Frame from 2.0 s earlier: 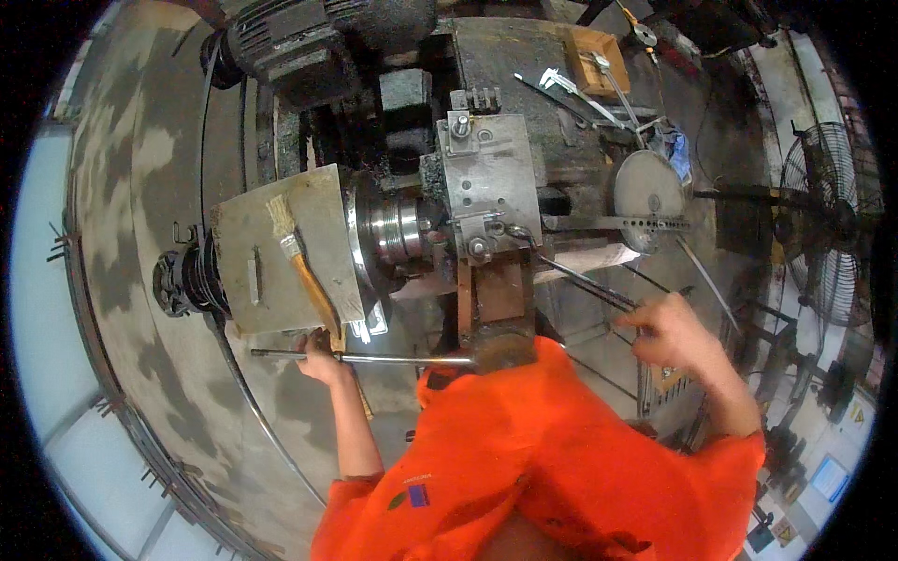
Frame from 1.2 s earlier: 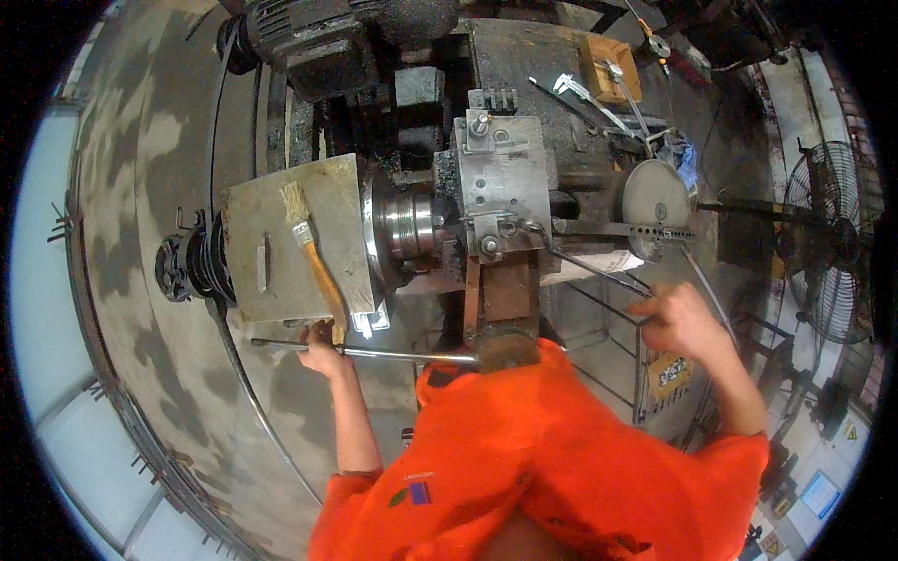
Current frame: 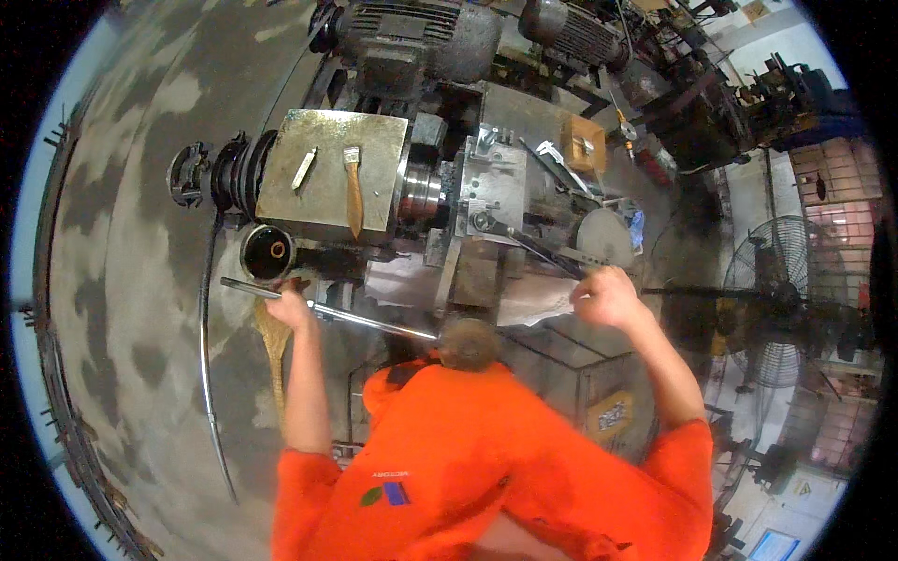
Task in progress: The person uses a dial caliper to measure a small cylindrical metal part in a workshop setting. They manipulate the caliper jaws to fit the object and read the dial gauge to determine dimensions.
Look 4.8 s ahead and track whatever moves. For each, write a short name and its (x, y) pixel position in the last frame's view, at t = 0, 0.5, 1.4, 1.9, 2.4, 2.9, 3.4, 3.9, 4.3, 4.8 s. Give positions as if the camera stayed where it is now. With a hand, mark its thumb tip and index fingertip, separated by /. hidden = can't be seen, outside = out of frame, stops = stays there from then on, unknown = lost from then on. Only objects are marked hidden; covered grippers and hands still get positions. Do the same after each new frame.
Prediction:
long dark ring wrench: (540, 251) (524, 260) (547, 207) (548, 235) (543, 238) (546, 243) (537, 222) (539, 225) (534, 257) (524, 270)
left hand: (290, 279)/(282, 276) (292, 278)/(283, 275) (431, 270)/(434, 256) (442, 212)/(451, 203) stops
right hand: (584, 300)/(578, 297) (553, 341)/(546, 324) (604, 230)/(601, 224) (590, 285)/(586, 276) (585, 282)/(583, 275) (593, 284)/(589, 273) (597, 253)/(597, 243) (593, 250)/(592, 242) (575, 314)/(570, 294) (571, 324)/(544, 326)

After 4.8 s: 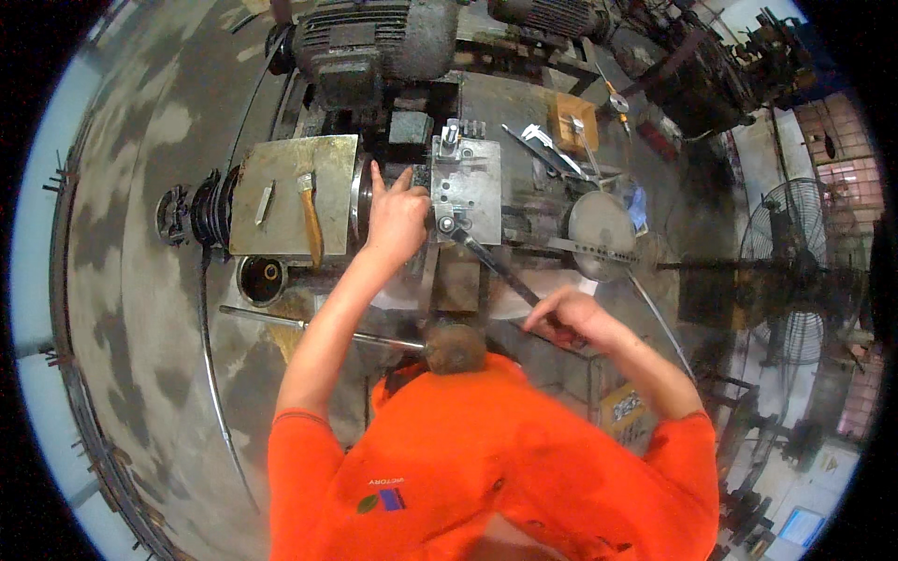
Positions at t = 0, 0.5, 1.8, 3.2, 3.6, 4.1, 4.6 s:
long dark ring wrench: (502, 272) (492, 291) (446, 311) (520, 199) (525, 216) (520, 212) (519, 223)
left hand: (411, 214)/(421, 207) (373, 349)/(373, 334) (296, 298)/(281, 296) (294, 301)/(282, 301) stops
right hand: (557, 326)/(528, 329) (526, 333)/(508, 345) (467, 362)/(448, 365) (593, 208)/(600, 200) (596, 243)/(606, 232) (585, 227)/(586, 219) (577, 239)/(586, 234)

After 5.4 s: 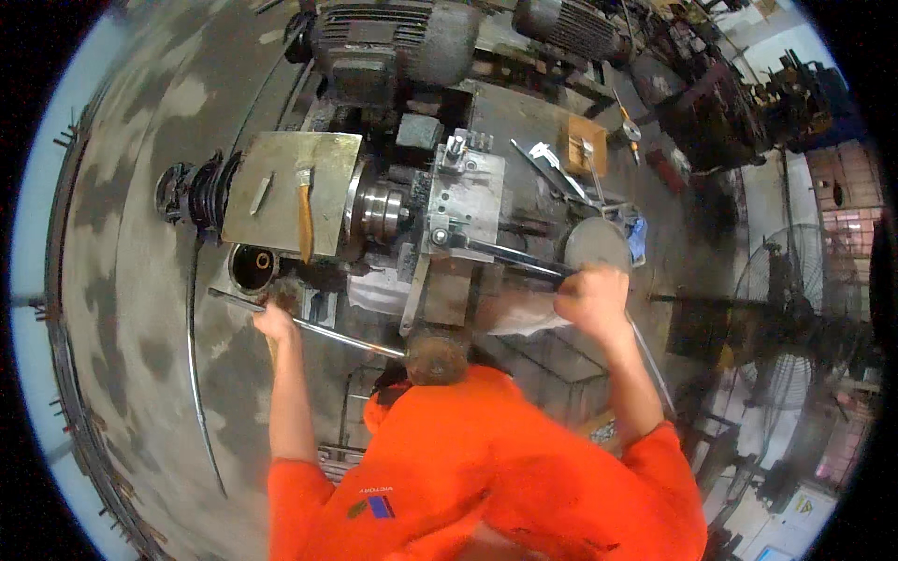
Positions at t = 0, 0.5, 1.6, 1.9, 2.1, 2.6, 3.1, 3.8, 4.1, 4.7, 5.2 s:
long dark ring wrench: (515, 258) (518, 264) (611, 185) stops
chrome lever with round hub: (307, 325) (304, 328) (292, 335) (291, 337) (287, 344) (298, 360) (294, 362) (295, 357) (298, 358) (299, 368) (295, 369)
long steel feed lever: (654, 367) (654, 367) (654, 367) (654, 367) (654, 367) (631, 367) (614, 377) (599, 386) (598, 391) (632, 384) (604, 409)
left hand: (272, 292)/(266, 290) (272, 296)/(264, 293) (287, 323)/(284, 320) (284, 321)/(282, 317) (263, 315)/(266, 314) (256, 319)/(260, 313) (247, 315)/(249, 307) (244, 315)/(251, 306) (248, 309)/(247, 303) (248, 316)/(247, 307) (238, 308)/(240, 301)
right hand: (567, 295)/(569, 287) (563, 304)/(564, 298) (604, 202)/(611, 205) (640, 232)/(636, 226) (653, 327)/(655, 308) (631, 403)/(640, 401) (607, 416)/(618, 415) (585, 431)/(589, 433) (574, 438)/(582, 433) (627, 405)/(635, 407) (578, 439)/(582, 442)

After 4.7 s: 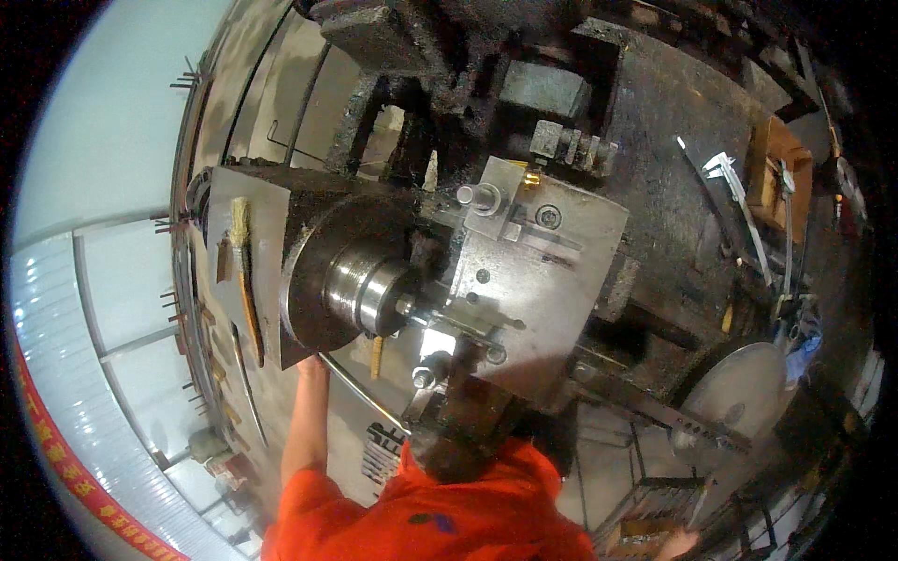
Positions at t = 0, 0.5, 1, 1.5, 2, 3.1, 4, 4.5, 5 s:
chrome lever with round hub: (341, 376) (336, 375) (333, 372) (340, 369) (344, 354) (365, 318) (388, 300) (307, 431) (307, 431)
long steel feed lever: (696, 508) (659, 509) (653, 509) (700, 501) (659, 490) (664, 555) (664, 553) (713, 536) (711, 519)
wooden-handled paintbrush: (244, 276) (244, 276) (244, 276) (244, 276) (244, 276) (244, 276) (244, 276) (263, 268) (298, 322)
left hand: (294, 316)/(301, 301) (284, 308)/(295, 294) (283, 307)/(294, 292) (295, 312)/(303, 300) (305, 309)/(310, 303) (325, 304)/(337, 301) (376, 301)/(375, 295) (286, 322)/(255, 290) (302, 361)/(282, 339)
right hand: (682, 518)/(688, 521) (619, 521)/(621, 525) (606, 520)/(608, 523) (684, 515)/(684, 519) (617, 513)/(614, 517) (700, 496)/(707, 498) (694, 495)/(703, 497) (747, 463)/(752, 466) (745, 470)/(750, 470)

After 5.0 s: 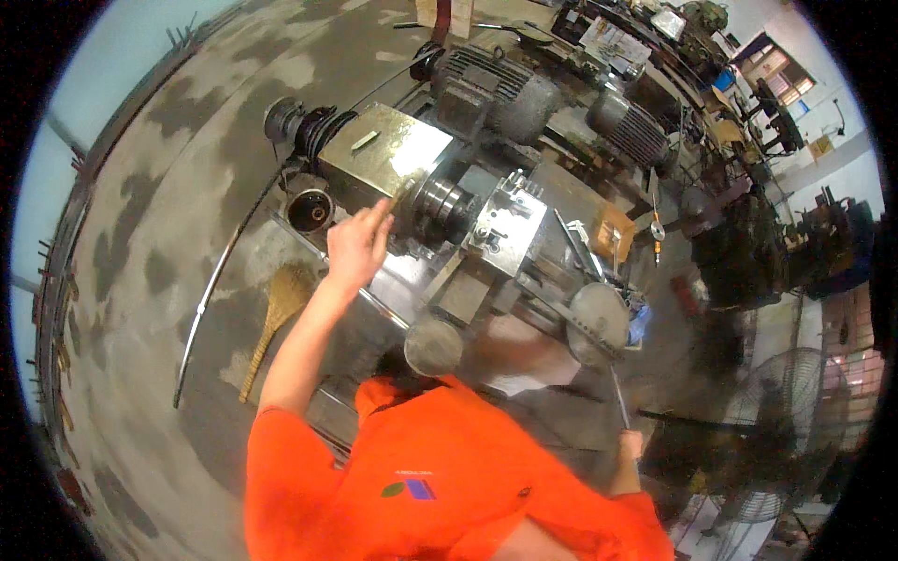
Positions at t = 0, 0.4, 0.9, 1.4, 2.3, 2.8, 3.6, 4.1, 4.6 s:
chrome lever with round hub: (354, 288) (354, 288) (354, 288) (354, 288) (327, 270) stops
long steel feed lever: (622, 404) (625, 405) (621, 410) (622, 420) (586, 445) (567, 443) (555, 443) stops
wooden-handled paintbrush: (393, 202) (455, 217) (459, 233) (397, 164) (384, 174) stops
left hand: (390, 223)/(386, 203) (451, 236)/(456, 222) (442, 249)/(453, 236) (390, 190)/(396, 166) (305, 247)/(305, 251) (312, 246)/(310, 240) stops
right hand: (625, 431)/(630, 434) (625, 434)/(631, 437) (624, 436)/(629, 440) (621, 441)/(627, 445) (580, 482)/(585, 482) (548, 490)/(552, 498) (527, 491)/(532, 499) stops

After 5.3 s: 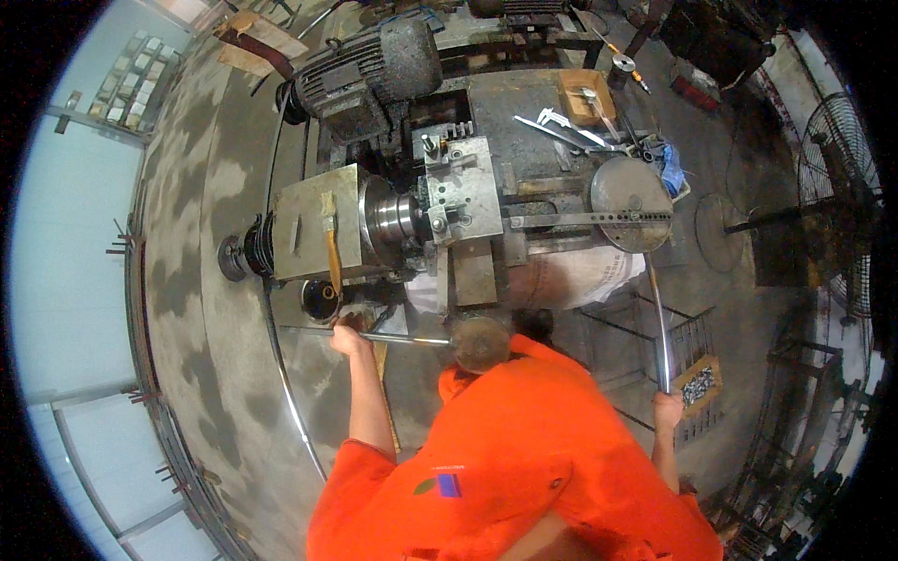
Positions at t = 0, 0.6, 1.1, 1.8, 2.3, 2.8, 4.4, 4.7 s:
right hand: (661, 395)/(666, 400) (659, 396)/(664, 402) (655, 398)/(660, 402) (655, 398)/(661, 400) (655, 398)/(661, 402) (654, 399)/(658, 402) (647, 399)/(653, 404) (643, 402)/(650, 405)

